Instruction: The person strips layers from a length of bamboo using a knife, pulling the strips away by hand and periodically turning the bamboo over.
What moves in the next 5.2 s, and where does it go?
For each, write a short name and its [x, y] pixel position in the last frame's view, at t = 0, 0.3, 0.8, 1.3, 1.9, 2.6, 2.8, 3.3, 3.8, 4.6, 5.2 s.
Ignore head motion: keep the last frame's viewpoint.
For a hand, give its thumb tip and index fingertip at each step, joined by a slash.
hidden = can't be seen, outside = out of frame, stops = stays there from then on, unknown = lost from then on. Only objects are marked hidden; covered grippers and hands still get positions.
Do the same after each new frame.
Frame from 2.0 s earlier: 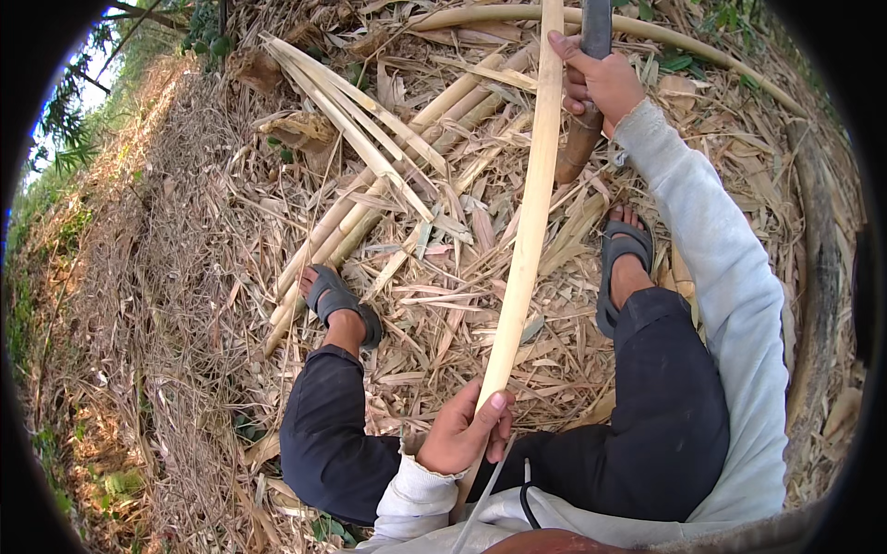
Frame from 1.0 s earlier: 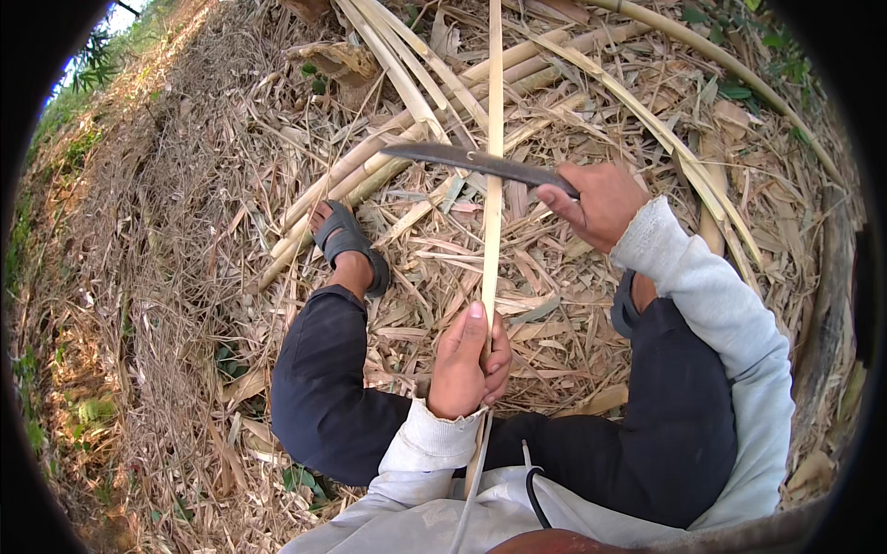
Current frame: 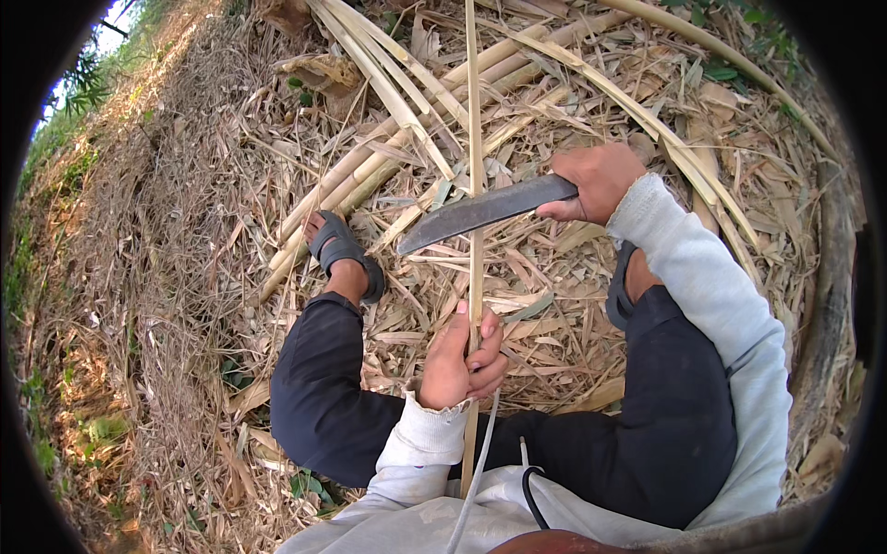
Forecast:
long pale split bamboo strip: [477, 229] [490, 224] [500, 232] [493, 227] [525, 235] [537, 232] [527, 228] [184, 328] [375, 430] [438, 390] [393, 420]
large knife with wooden handle: [529, 195] [501, 258] [553, 135] [521, 122] [585, 42] [693, 56] [670, 63] outside outside outside outside
left hand: [459, 298]/[487, 331] [464, 303]/[489, 337] [474, 304]/[499, 342] [472, 311]/[497, 348] [489, 313]/[508, 351] [501, 330]/[520, 372] [488, 320]/[516, 360] [200, 378]/[252, 392] [379, 489]/[384, 484] [437, 446]/[426, 408] [354, 300]/[412, 350]
right hand: [538, 215]/[571, 179] [508, 273]/[549, 230] [560, 157]/[595, 154] [526, 141]/[565, 154] [580, 49]/[623, 73] [697, 47]/[678, 80] [667, 59]/[658, 96] outside/[611, 36] outside outside/[508, 41] [564, 3]/[577, 37]

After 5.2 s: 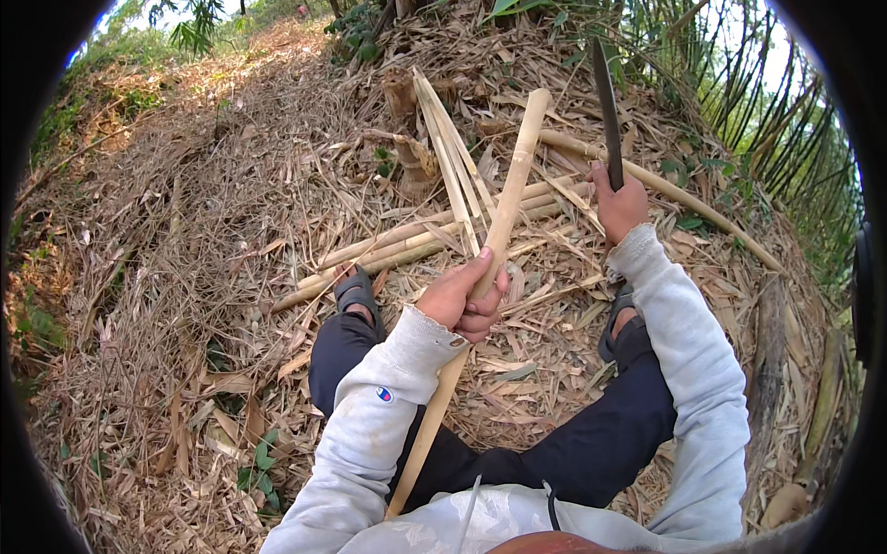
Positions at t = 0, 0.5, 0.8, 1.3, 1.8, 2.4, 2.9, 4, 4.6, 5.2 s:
long pale split bamboo strip: [464, 339] [452, 330] [469, 332] [482, 327] [471, 334] [468, 324] [480, 315] [464, 330] [464, 342] [462, 339]
large knife with wooden handle: [614, 159] [502, 235] [530, 199] [516, 266] [503, 292] [509, 188] [553, 188] [492, 265] [493, 292] [511, 257]
left hand: [483, 249]/[502, 283] [463, 259]/[486, 288] [476, 281]/[483, 321] [478, 289]/[484, 331] [465, 304]/[473, 333] [458, 303]/[459, 339] [466, 303]/[471, 340] [461, 306]/[478, 339] [466, 318]/[473, 348] [464, 319]/[474, 348]
right hand: [592, 165]/[592, 182] [515, 250]/[538, 227] [534, 234]/[564, 225] [525, 276]/[556, 246] [508, 319]/[540, 264] [521, 222]/[555, 208] [565, 193]/[584, 207] [501, 271]/[535, 252] [504, 287]/[543, 266] [519, 256]/[550, 255]

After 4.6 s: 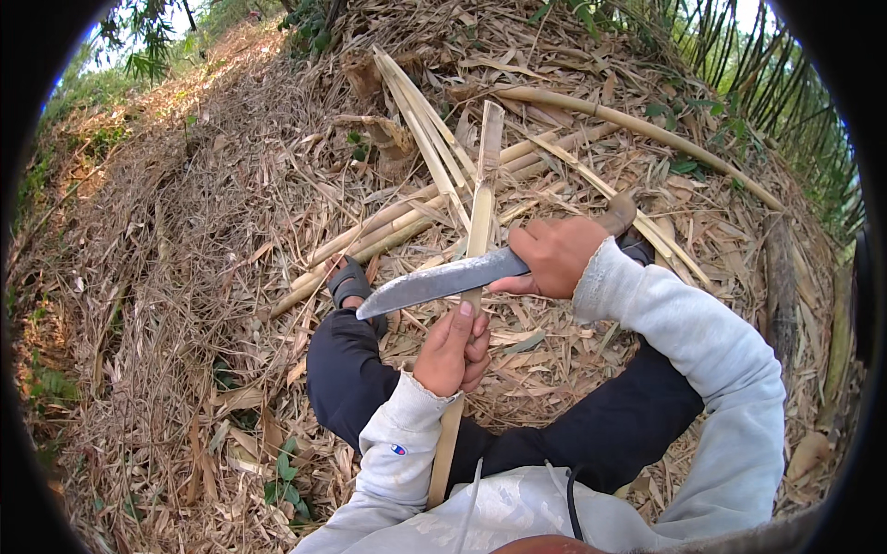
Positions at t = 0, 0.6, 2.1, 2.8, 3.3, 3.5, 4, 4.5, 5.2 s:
long pale split bamboo strip: [467, 325] [465, 321] [476, 322] [473, 321] [461, 311] [468, 314] [468, 310] [466, 307] [455, 301]
large knife with wooden handle: [492, 266] [506, 225] [512, 185] [518, 189] [483, 248] [501, 176] [499, 229] [486, 262] [504, 207]
left hand: [466, 299]/[478, 330] [464, 300]/[480, 330] [503, 315]/[493, 329] [502, 320]/[486, 337] [446, 298]/[468, 344] [450, 298]/[467, 346] [455, 305]/[469, 349] [461, 306]/[469, 346] [453, 315]/[460, 356]
right hand: [503, 260]/[542, 231] [515, 224]/[549, 217] [514, 203]/[550, 203] [532, 186]/[565, 193] [491, 255]/[531, 229] [505, 213]/[546, 199] [503, 251]/[545, 218] [501, 242]/[542, 212] [503, 218]/[550, 221]

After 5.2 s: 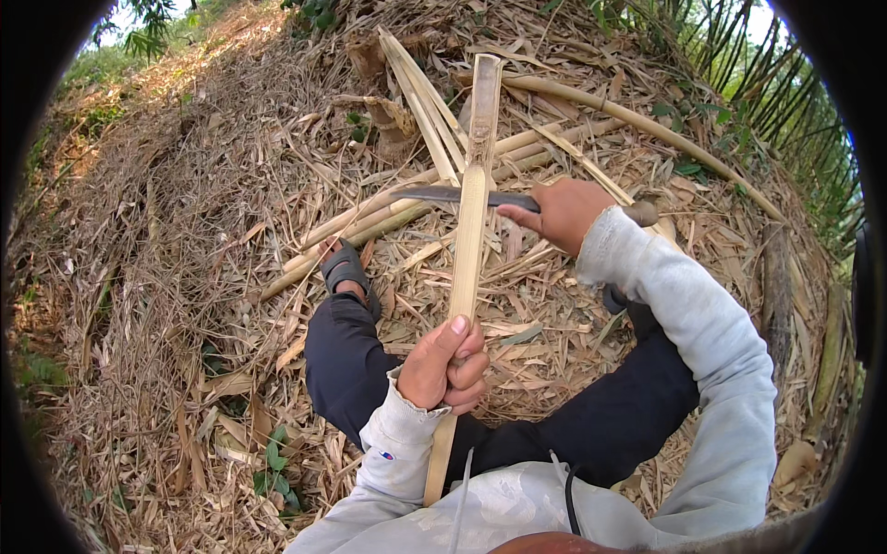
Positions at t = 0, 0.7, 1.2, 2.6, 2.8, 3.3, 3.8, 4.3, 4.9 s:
long pale split bamboo strip: [462, 298] [470, 301] [484, 337] [531, 244] [554, 241] [484, 247] [495, 191] [476, 228] [478, 240]
large knife with wooden handle: [513, 202] [575, 117] [557, 145] [611, 131] [642, 130] [617, 109] [498, 225] [480, 284] [477, 297]
left hand: [459, 313]/[465, 355] [468, 306]/[474, 344] [499, 276]/[511, 314] [480, 289]/[511, 314] [490, 306]/[514, 313] [460, 262]/[491, 293] [467, 187]/[501, 237] [440, 239]/[492, 274] [446, 244]/[496, 275]
right hand: [512, 213]/[557, 218] [574, 122]/[569, 177] [523, 163]/[538, 194] [570, 129]/[574, 135] [602, 111]/[602, 118] [597, 111]/[568, 129] [508, 254]/[540, 215] [490, 312]/[526, 251] [489, 328]/[524, 265]

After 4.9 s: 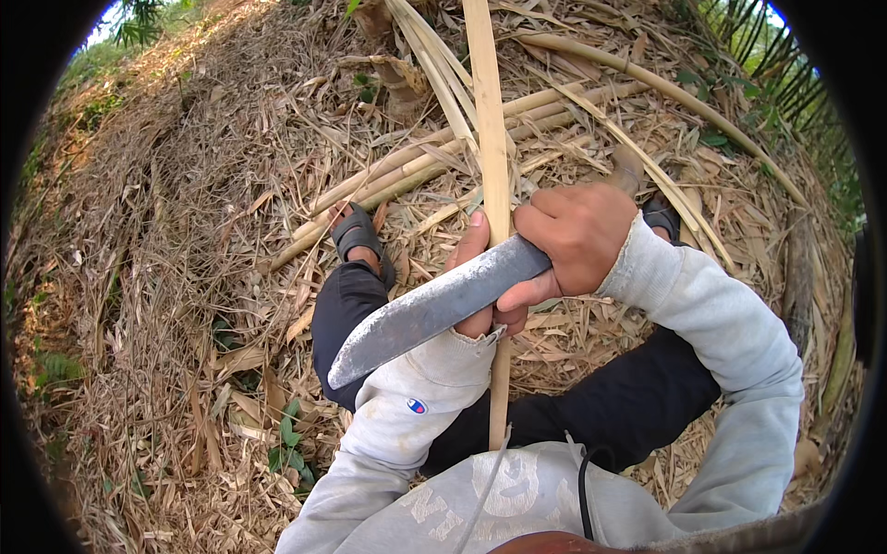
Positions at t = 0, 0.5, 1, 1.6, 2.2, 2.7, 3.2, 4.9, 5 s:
long pale split bamboo strip: [496, 205] [490, 195] [488, 195] [499, 205] [501, 206] [518, 185] [505, 176] [505, 180] [503, 192]
large knife with wooden handle: [496, 270] [501, 217] [493, 230] [550, 74] [529, 171] [617, 63] [598, 72] [513, 152] [504, 171]
left hand: [460, 210]/[517, 245] [463, 217]/[507, 263] [462, 218]/[503, 270] [472, 224]/[515, 268] [472, 224]/[514, 266] [488, 233]/[527, 278] [477, 225]/[520, 269] [481, 220]/[517, 260] [480, 221]/[517, 260]
right hand: [510, 305]/[549, 234] [513, 243]/[561, 200] [507, 249]/[556, 202] [566, 103]/[605, 113] [543, 182]/[580, 156] [619, 81]/[636, 115] [611, 79]/[624, 138] [531, 172]/[568, 164] [525, 185]/[563, 168]

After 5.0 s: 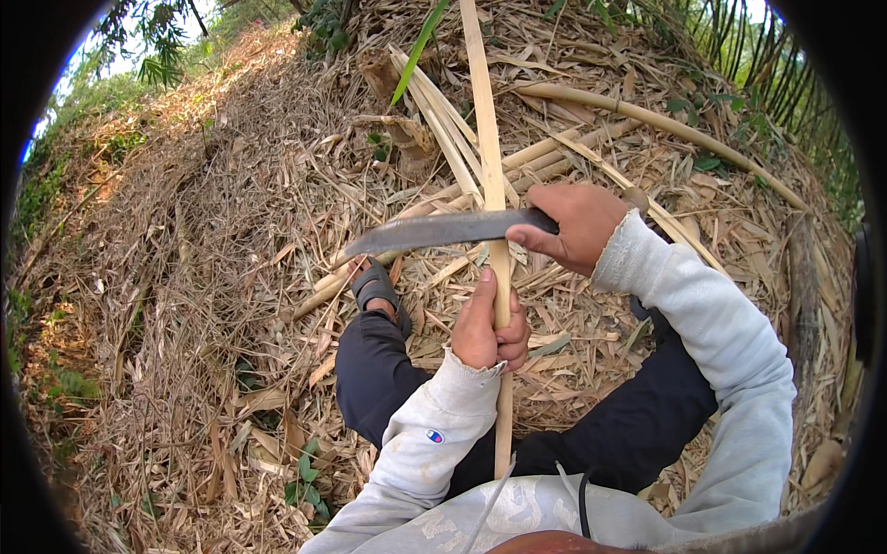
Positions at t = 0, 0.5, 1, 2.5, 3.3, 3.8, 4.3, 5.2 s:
long pale split bamboo strip: [498, 242] [498, 235] [499, 238] [517, 235] [524, 204] [515, 213] [491, 226] [505, 240]
large knife with wooden handle: [496, 224] [512, 189] [511, 193] [611, 108] [523, 230] [533, 245] [483, 277] [513, 208]
left hand: [479, 269]/[512, 302] [480, 281]/[513, 314] [479, 287]/[512, 322] [484, 318]/[499, 355] [510, 238]/[521, 276] [499, 257]/[510, 298] [471, 274]/[484, 313] [482, 269]/[500, 313]
right hand: [512, 235]/[550, 217] [527, 188]/[554, 192] [523, 184]/[556, 183] [579, 91]/[567, 129] [532, 266]/[567, 222] [538, 268]/[576, 209] [492, 302]/[540, 250] [519, 245]/[567, 219]

